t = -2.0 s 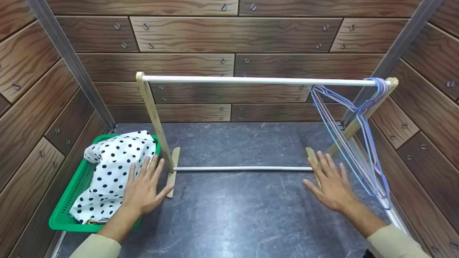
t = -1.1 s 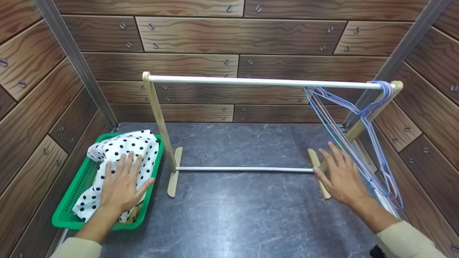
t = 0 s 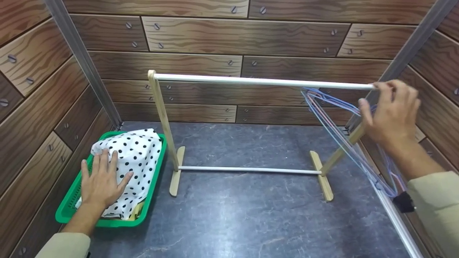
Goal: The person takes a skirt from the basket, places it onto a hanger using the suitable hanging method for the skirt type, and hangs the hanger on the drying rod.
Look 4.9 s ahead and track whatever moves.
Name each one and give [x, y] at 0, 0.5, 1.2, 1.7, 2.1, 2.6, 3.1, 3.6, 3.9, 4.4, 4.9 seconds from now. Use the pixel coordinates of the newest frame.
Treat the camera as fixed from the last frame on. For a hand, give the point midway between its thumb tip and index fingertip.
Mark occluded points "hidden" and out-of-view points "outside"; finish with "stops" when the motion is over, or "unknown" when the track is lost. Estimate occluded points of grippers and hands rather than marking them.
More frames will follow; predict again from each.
white skirt with black polka dots: [125, 169] [128, 169] [124, 176] [124, 175] [125, 174] [125, 172] [128, 171] [130, 171] [130, 169] [137, 171] [147, 177]
left hand: [133, 164] [131, 158] [136, 195] [136, 195] [133, 193] [131, 184] [129, 175] [122, 169] [118, 164] [126, 161] [143, 160]
right hand: [371, 97] [382, 85] [379, 89] [385, 92] stops

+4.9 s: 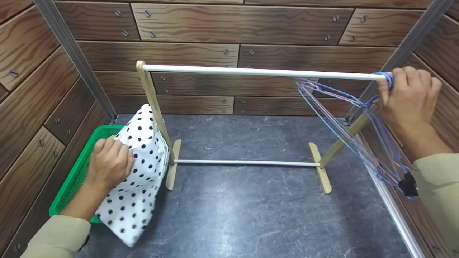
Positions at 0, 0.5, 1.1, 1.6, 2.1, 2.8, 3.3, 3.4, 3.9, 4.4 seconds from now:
white skirt with black polka dots: [136, 176] [147, 180] [157, 180] [169, 180] [192, 187] [213, 190] [235, 192] [237, 193] [227, 191] [226, 198]
left hand: [135, 155] [154, 158] [174, 157] [186, 158] [207, 161] [229, 164] [240, 161] [240, 161] [234, 158] [231, 169]

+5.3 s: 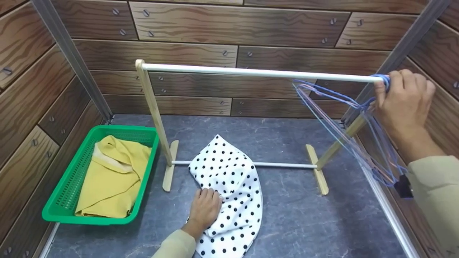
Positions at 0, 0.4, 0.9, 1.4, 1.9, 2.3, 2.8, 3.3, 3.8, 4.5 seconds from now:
left hand: [225, 199] [224, 200] [226, 199] [215, 174] [204, 163] [193, 155] [171, 162] [155, 171] [155, 177] [156, 178]
right hand: [386, 83] [386, 85] [388, 84] [389, 83] [379, 94] [360, 110] [345, 126] [327, 140] [317, 150] [299, 163]

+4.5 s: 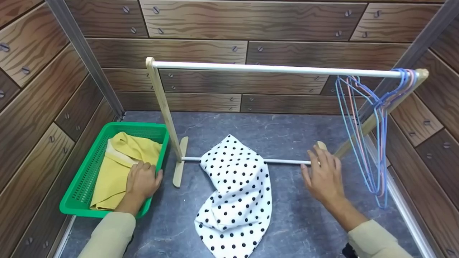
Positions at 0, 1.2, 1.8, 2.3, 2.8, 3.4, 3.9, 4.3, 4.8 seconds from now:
left hand: [166, 174] [166, 175] [166, 176] [166, 176] [165, 172] [166, 170] [187, 175] [207, 188] [218, 199]
right hand: [310, 161] [290, 171] [283, 180] [277, 184] [275, 185] [272, 187] stops

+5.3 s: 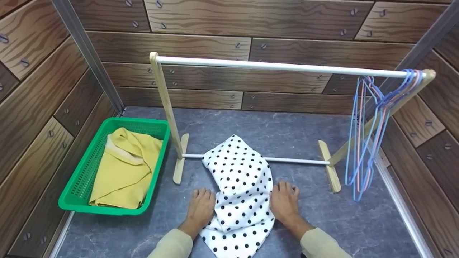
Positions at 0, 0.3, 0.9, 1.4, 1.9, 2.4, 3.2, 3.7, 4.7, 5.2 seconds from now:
white skirt with black polka dots: [240, 196] [242, 197] [242, 197] [241, 198] [242, 197] [244, 199] [245, 207] [242, 209] [235, 210] [248, 214]
left hand: [219, 200] [215, 198] [197, 194] [209, 186] [211, 192] [209, 190] [204, 181] [206, 174] [217, 153] [235, 147]
right hand: [278, 192] [289, 200] [295, 200] [273, 179] [269, 187] [277, 197] [281, 198] [261, 165] [273, 178] [271, 161]

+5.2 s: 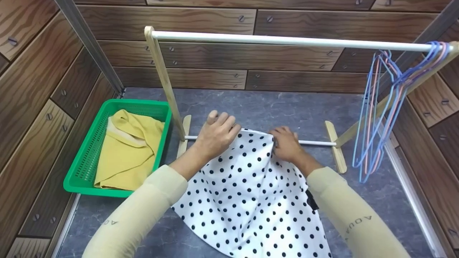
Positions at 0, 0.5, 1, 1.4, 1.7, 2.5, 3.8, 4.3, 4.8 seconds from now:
white skirt with black polka dots: [252, 196] [245, 185] [247, 185] [249, 187] [248, 187] [248, 190] [243, 193] [242, 194] [241, 186]
left hand: [240, 129] [211, 124] [243, 130] [255, 132] [258, 134] [251, 137] [235, 139] [218, 136] [216, 131]
right hand: [276, 142] [283, 137] [272, 134] [277, 138] [271, 135] [263, 139] [274, 145] [283, 144] [292, 137]

